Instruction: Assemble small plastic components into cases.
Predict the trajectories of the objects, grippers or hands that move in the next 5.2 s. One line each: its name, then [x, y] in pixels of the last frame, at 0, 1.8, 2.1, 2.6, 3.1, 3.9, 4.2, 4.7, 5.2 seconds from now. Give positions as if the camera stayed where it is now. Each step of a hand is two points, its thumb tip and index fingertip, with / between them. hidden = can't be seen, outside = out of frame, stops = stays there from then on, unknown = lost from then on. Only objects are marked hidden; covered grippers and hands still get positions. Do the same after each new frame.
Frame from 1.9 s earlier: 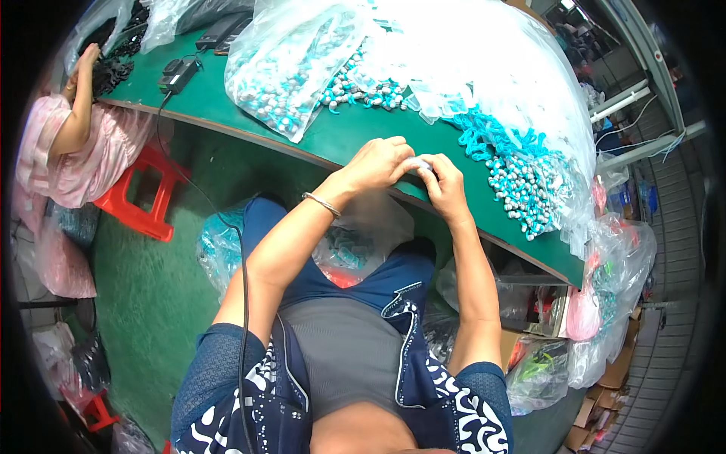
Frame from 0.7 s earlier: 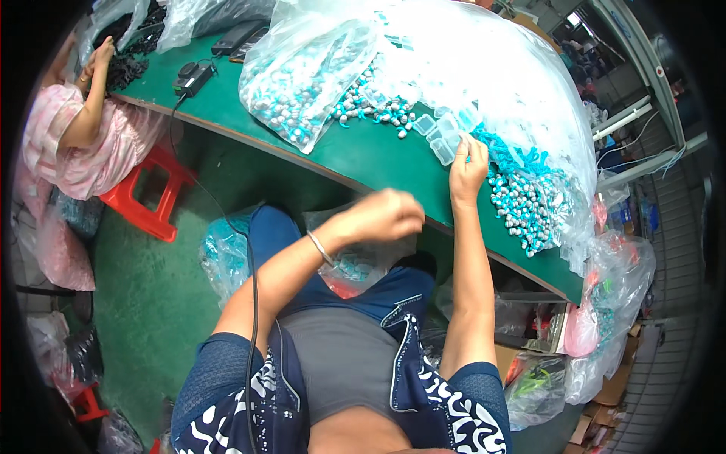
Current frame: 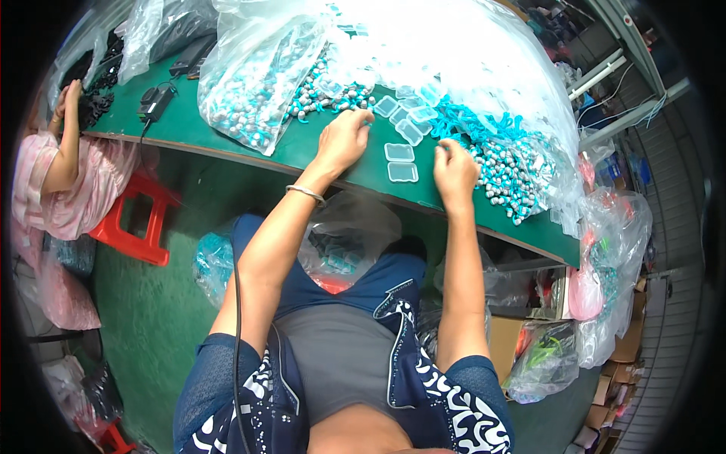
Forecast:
clear plastic case: [400, 162] [400, 162] [385, 169] [386, 163] [386, 163] [388, 157] stops
blue nose clip: hidden [404, 135] [394, 166] [402, 156] [397, 153] [385, 162] [384, 160] [390, 164] [390, 164]
left hand: [366, 127]/[369, 120] [367, 153]/[368, 143] [369, 148]/[371, 143] [360, 164]/[363, 157] [366, 164]/[368, 153] [373, 161]/[377, 149] [371, 159]/[376, 148] [360, 158]/[360, 147] [354, 157]/[359, 146]
right hand: [434, 149]/[439, 145] [413, 141]/[414, 134] [398, 172]/[400, 168] [409, 164]/[411, 160] [407, 162]/[408, 155] [398, 172]/[398, 166] [395, 167]/[397, 166] [468, 159]/[472, 152] [469, 156]/[467, 153]

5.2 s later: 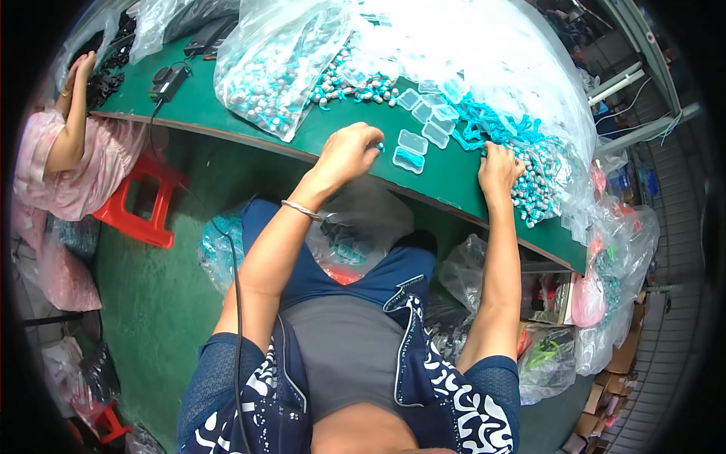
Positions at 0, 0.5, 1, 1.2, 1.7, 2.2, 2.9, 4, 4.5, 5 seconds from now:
clear plastic case: [411, 151] [411, 151] [411, 151] [411, 151] [411, 151] [410, 148] [409, 152] [400, 159] [395, 158] [384, 198]
blue and grey earplug: [380, 146] [378, 150] [379, 149] [379, 151] [397, 153] [398, 155] [399, 159] [388, 165] hidden hidden
blue and grey earplug: [483, 152] [470, 155] [449, 168] [449, 177] [443, 172] [432, 169] [415, 165] [402, 170] hidden hidden
left hand: [372, 148]/[378, 137] [374, 150]/[375, 141] [372, 152]/[372, 144] [371, 151]/[372, 146] [392, 155]/[395, 148] [394, 158]/[397, 154] [399, 164]/[404, 143] [387, 177]/[390, 137] [387, 162]/[386, 151] [376, 204]/[376, 190]
right hand: [486, 153]/[484, 151] [469, 155]/[470, 150] [451, 172]/[454, 166] [451, 184]/[454, 181] [444, 180]/[448, 178] [415, 165]/[418, 161] [424, 159]/[426, 153] [412, 154]/[410, 140] [397, 167]/[398, 153] [406, 152]/[401, 137]

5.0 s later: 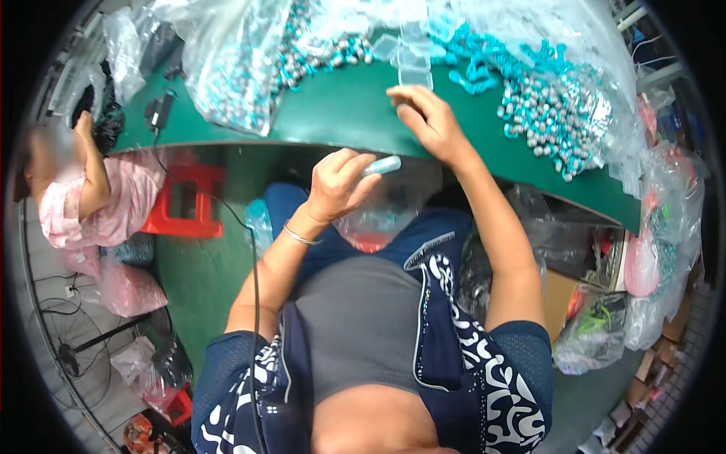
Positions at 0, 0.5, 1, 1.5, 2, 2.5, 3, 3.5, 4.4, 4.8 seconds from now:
clear plastic case: [415, 72] [416, 69] [407, 95] stops
blue nose clip: hidden hidden hidden hidden [462, 78] [403, 100] [400, 102] [409, 105] stops
blue and grey earplug: hidden hidden hidden hidden [385, 89] [385, 90] [386, 89] [386, 88] [378, 110] [399, 101]
blue and grey earplug: hidden hidden hidden hidden hidden hidden hidden [508, 112] [458, 120] [424, 105]
left hand: [377, 172]/[373, 159] [385, 216]/[384, 207] [366, 75]/[362, 64] [379, 68]/[378, 60] [382, 91]/[380, 82] [384, 92]/[381, 84] [381, 91]/[379, 83] [384, 90]/[381, 82] [374, 116]/[371, 110] [396, 105]/[397, 98]
right hand: [400, 110]/[391, 95] [415, 101]/[416, 85] [404, 119]/[406, 115] [418, 103]/[417, 101] [467, 87]/[466, 78] [414, 107]/[412, 100] [412, 106]/[412, 102] [505, 115]/[510, 108] [464, 127]/[465, 119] [431, 116]/[431, 109]

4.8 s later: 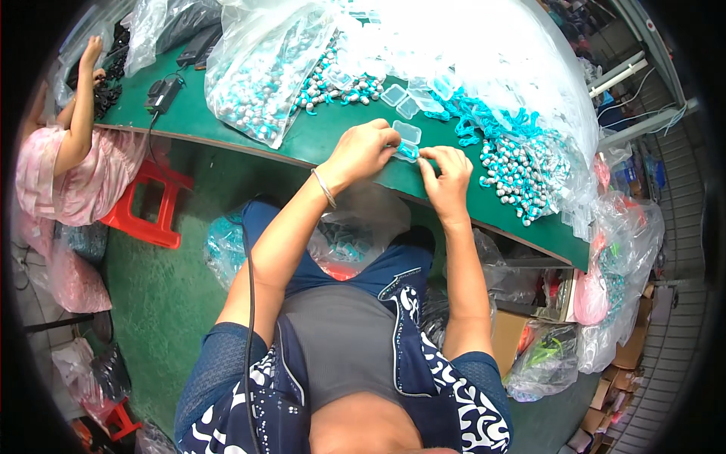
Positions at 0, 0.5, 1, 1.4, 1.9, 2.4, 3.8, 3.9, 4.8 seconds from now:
clear plastic case: [406, 141] [407, 142] [407, 141] [406, 142] [406, 142] [406, 141] [410, 155] [406, 156] hidden
clear plastic case: [427, 101] [427, 101] [427, 101] [427, 101] [427, 101] [427, 101] [427, 101] [427, 101] [414, 147]
left hand: [392, 148]/[394, 142] [391, 150]/[395, 141] [393, 150]/[397, 136] [393, 157]/[398, 138] [393, 159]/[399, 139] [394, 160]/[399, 141] [398, 160]/[401, 143] [401, 159]/[399, 147] [351, 252]/[345, 244]

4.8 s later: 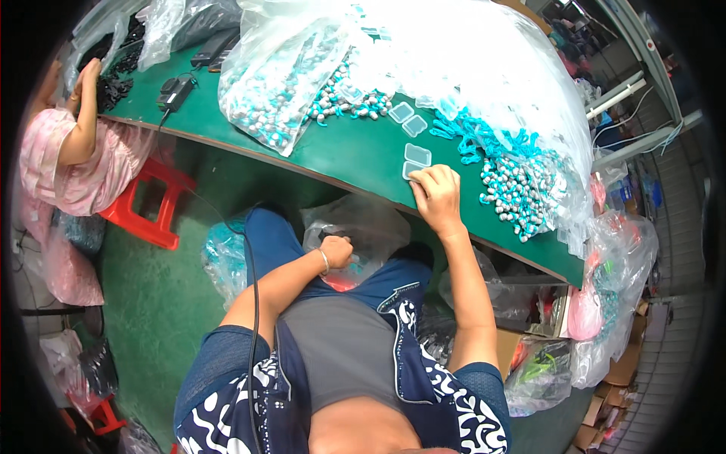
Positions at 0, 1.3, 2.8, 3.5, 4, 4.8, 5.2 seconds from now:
blue nose clip: hidden [435, 128] [409, 169] [412, 169] [412, 169] [412, 169] hidden
blue and grey earplug: hidden hidden hidden [390, 137] [382, 141] [409, 161] [408, 172]
blue and grey earplug: hidden hidden hidden [482, 196] [446, 185] [424, 172] [417, 176]
left hand: [349, 264]/[343, 255] [370, 122]/[372, 116] [403, 184]/[406, 158] [384, 145]/[388, 130] [383, 145]/[386, 135] [399, 164]/[402, 157] [399, 172]/[402, 167]
right hand: [413, 183]/[413, 177] [442, 134]/[439, 131] [420, 177]/[420, 168] [483, 197]/[482, 193] [444, 191]/[450, 186] [428, 180]/[432, 176] [419, 178]/[422, 174]

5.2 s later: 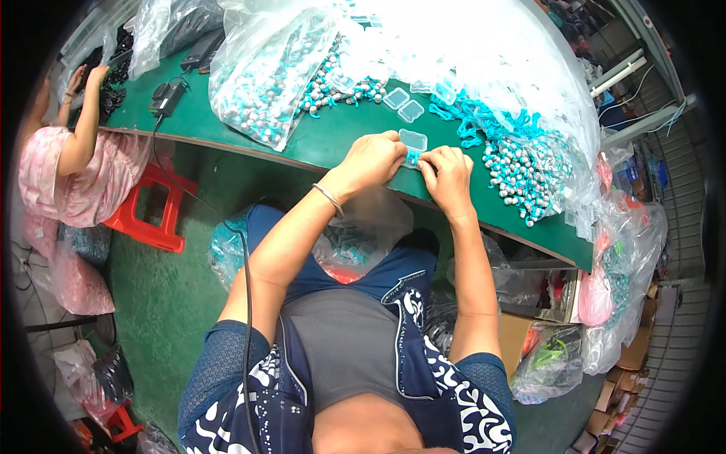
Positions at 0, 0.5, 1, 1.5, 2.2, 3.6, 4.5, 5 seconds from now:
clear plastic case: [404, 104] [404, 104] [404, 104] [404, 104] [415, 108] [407, 148] stops
blue nose clip: hidden hidden hidden hidden hidden [416, 142] [404, 153] [408, 157]
left hand: [398, 159]/[401, 154] [403, 169]/[406, 146] [405, 168]/[411, 144] [406, 156]/[398, 152] [367, 251]/[361, 244] [381, 132]/[381, 126] [402, 170]/[400, 143] [397, 166]/[397, 142]
right hand: [420, 164]/[423, 161] [423, 146]/[425, 134] [418, 172]/[421, 157] [410, 161]/[408, 155] [405, 114]/[409, 97] [430, 150]/[429, 144] [417, 160]/[412, 149] [475, 176]/[473, 167]

